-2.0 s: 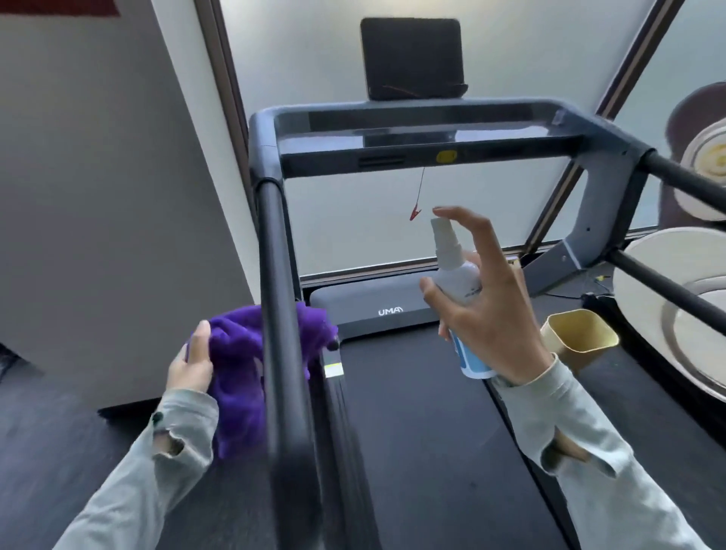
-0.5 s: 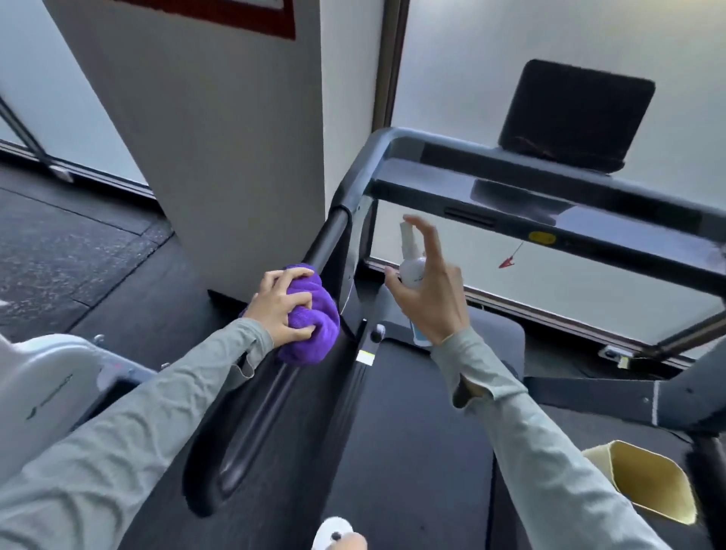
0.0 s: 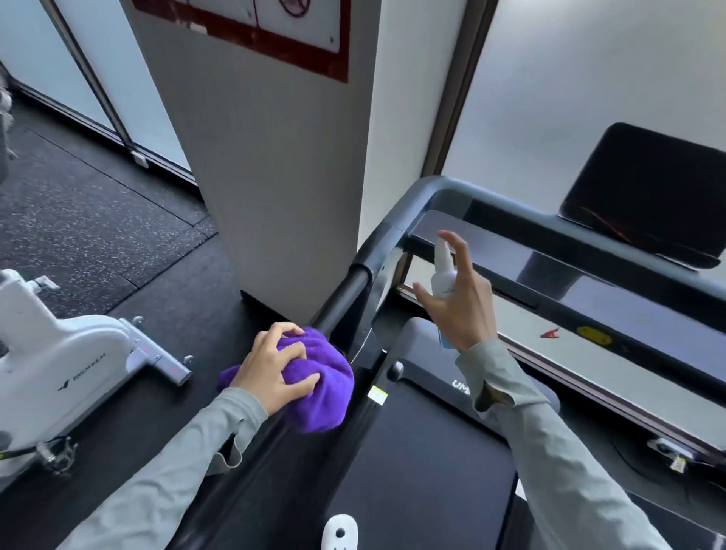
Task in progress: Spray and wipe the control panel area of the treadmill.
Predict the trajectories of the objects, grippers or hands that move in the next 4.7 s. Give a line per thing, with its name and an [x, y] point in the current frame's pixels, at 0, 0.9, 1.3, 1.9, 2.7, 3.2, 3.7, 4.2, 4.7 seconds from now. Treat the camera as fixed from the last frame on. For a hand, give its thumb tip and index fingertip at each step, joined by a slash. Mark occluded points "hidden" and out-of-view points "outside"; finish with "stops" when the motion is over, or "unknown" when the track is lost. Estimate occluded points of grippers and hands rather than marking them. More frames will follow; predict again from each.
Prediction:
purple towel: [311, 380] [313, 286] [309, 281] [373, 242] [398, 206] [408, 185] [371, 232] [363, 233] [378, 218]
white and blue spray bottle: [446, 293] [470, 219] [466, 214] [491, 225] [504, 220] [515, 214] [475, 208] [482, 228] [531, 223]
left hand: [318, 379]/[300, 372] [266, 263]/[259, 275] [264, 242]/[259, 260] [406, 273]/[400, 254] [417, 222]/[411, 212] [443, 190]/[434, 181] [392, 250]/[382, 242] [401, 232]/[389, 231] [405, 205]/[375, 225]
right hand: [416, 283]/[439, 233] [453, 221]/[444, 183] [451, 218]/[444, 176] [472, 230]/[469, 187] [485, 219]/[490, 178] [494, 213]/[501, 173] [460, 204]/[461, 165] [464, 226]/[465, 185] [507, 218]/[520, 176]

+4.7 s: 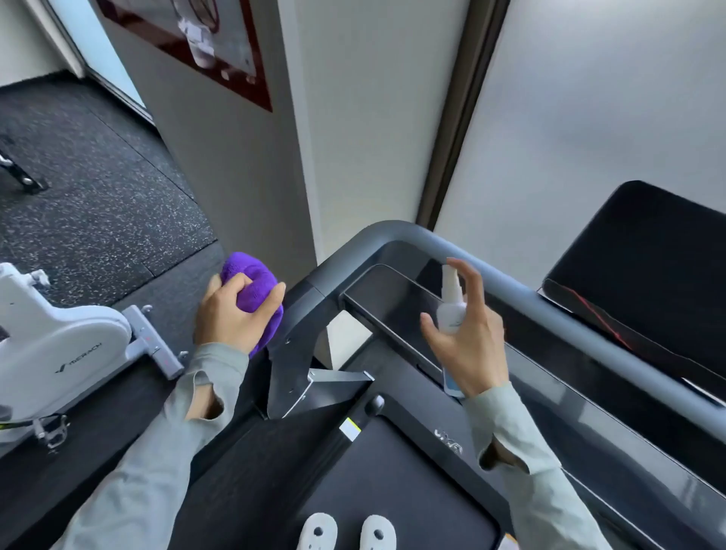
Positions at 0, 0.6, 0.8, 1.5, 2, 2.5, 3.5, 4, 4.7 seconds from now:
purple towel: [252, 297] [300, 292] [301, 291] [302, 295] [300, 294] [388, 271] [406, 288] [510, 381] [499, 345]
white and blue spray bottle: [453, 327] [504, 357] [516, 369] [515, 395] [525, 389] [545, 434] [522, 385] [596, 455] outside
left hand: [285, 286]/[258, 300] [326, 309]/[308, 291] [325, 308]/[310, 288] [321, 322]/[307, 304] [320, 321]/[305, 303] [421, 300]/[403, 290] [406, 314]/[405, 298] [545, 435]/[545, 414] [521, 402]/[511, 384]
right hand: [425, 313]/[445, 260] [486, 341]/[516, 273] [494, 349]/[527, 290] [502, 379]/[523, 318] [507, 363]/[539, 310] [521, 409]/[555, 352] [510, 374]/[535, 317] [574, 432]/[622, 380] [723, 537]/outside

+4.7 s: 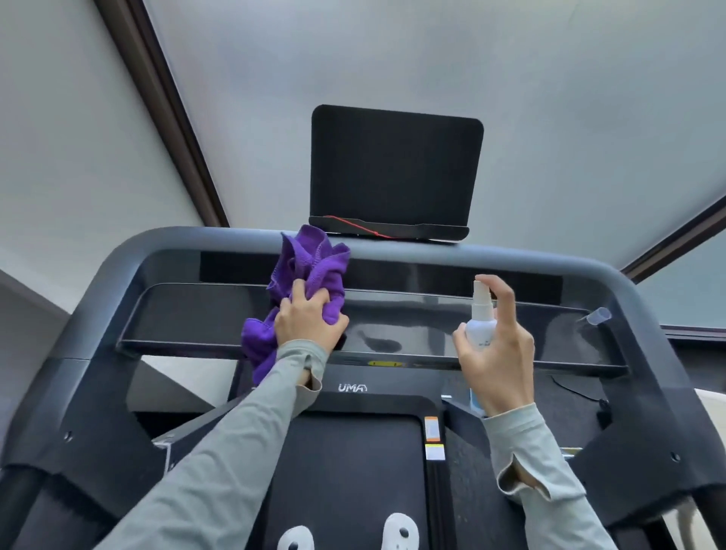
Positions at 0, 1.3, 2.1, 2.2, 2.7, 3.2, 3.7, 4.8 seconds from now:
purple towel: [299, 293] [401, 286] [433, 296] [443, 289] [468, 294] [521, 321] [506, 326] [683, 399]
white and blue spray bottle: [482, 340] [558, 356] [674, 371] [686, 379] [696, 383] [704, 393] outside outside
left hand: [340, 326]/[326, 317] [424, 328]/[414, 312] [456, 312]/[440, 308] [476, 297]/[454, 295] [475, 325]/[473, 309] [549, 357]/[566, 323] [535, 351]/[525, 317] [720, 447]/[709, 392]
right hand: [466, 327]/[477, 278] [534, 342]/[558, 290] [644, 351]/[674, 303] [653, 359]/[689, 311] [656, 361]/[701, 313] [660, 369]/[710, 323] [702, 391]/outside outside

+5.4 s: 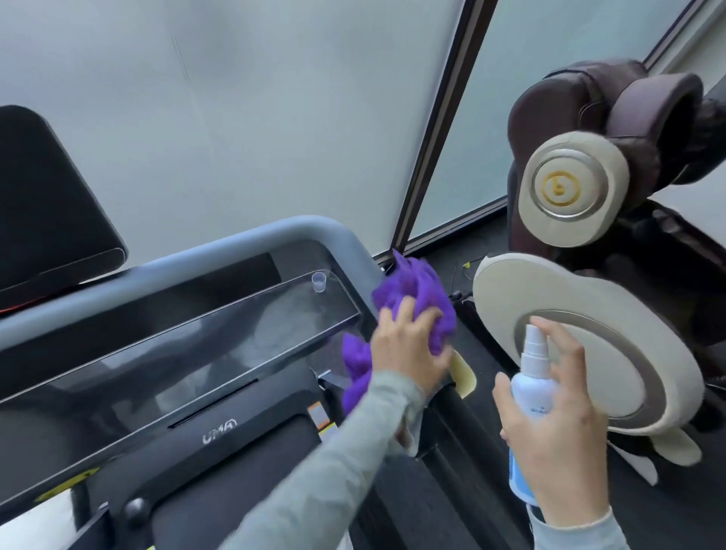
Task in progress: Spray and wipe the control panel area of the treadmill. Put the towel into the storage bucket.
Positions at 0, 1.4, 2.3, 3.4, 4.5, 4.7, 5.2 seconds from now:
purple towel: [403, 318] [391, 330] [500, 494] outside [242, 397] [246, 398] [159, 443]
white and blue spray bottle: [532, 411] [549, 439] outside outside [336, 364] [345, 339] [362, 342]
left hand: [446, 352]/[438, 325] [423, 330]/[418, 309] [577, 535]/[532, 503] outside/[541, 504] [257, 381]/[258, 346] [232, 361]/[268, 338] [132, 391]/[132, 336]
right hand: [495, 378]/[528, 323] [530, 413]/[559, 360] outside outside [262, 340]/[300, 333] [286, 329]/[308, 315] [332, 319]/[345, 300]

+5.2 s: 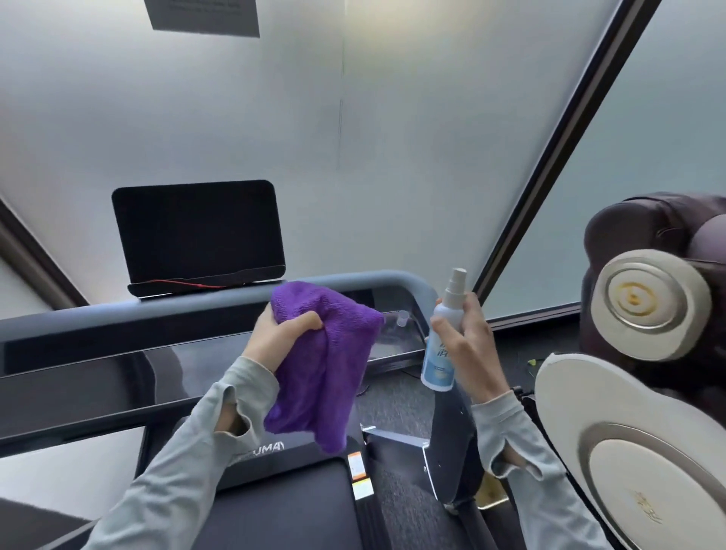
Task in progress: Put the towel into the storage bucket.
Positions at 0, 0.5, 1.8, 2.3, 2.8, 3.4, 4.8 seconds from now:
purple towel: [320, 361] [295, 331] [321, 337] [322, 338] [321, 336] [309, 329] hidden
white and blue spray bottle: [444, 333] [370, 303] [372, 307] [372, 308] [372, 309] [369, 304] hidden
small clear bottle cap: [402, 319] hidden [397, 260] [378, 275] [380, 286] [378, 281] hidden
left hand: [328, 321]/[314, 304] [329, 309]/[340, 275] [381, 324]/[365, 308] [381, 323]/[364, 306] [381, 323]/[363, 307] [312, 293]/[305, 294] unknown
right hand: [429, 315]/[436, 310] [353, 303]/[362, 289] [387, 266]/[392, 251] [374, 274]/[374, 266] [373, 290]/[376, 280] [371, 282]/[382, 268] unknown

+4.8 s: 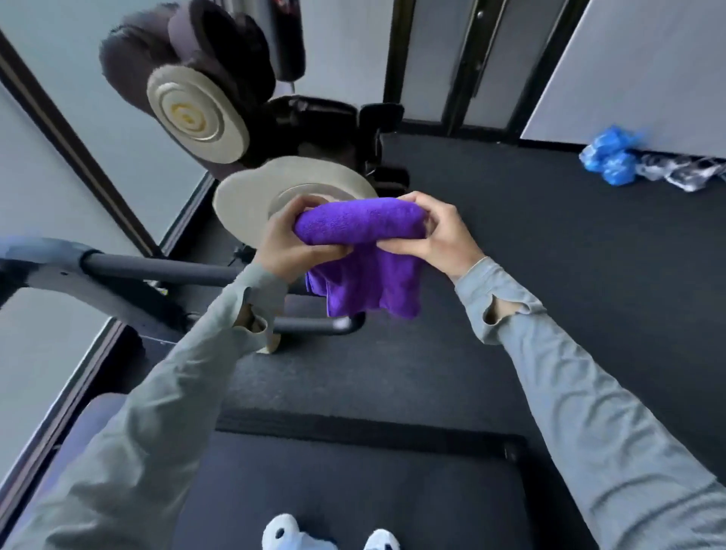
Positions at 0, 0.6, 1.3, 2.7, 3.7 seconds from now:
purple towel: [363, 252] [545, 247] [539, 194] [350, 215] [251, 257]
left hand: [353, 256]/[334, 217] [542, 241]/[524, 215] [542, 188]/[524, 173] [353, 218]/[340, 229] [241, 265]/[234, 271]
right hand: [378, 250]/[386, 216] [556, 252]/[570, 227] [543, 195]/[549, 177] [355, 211]/[341, 208] [252, 251]/[248, 254]

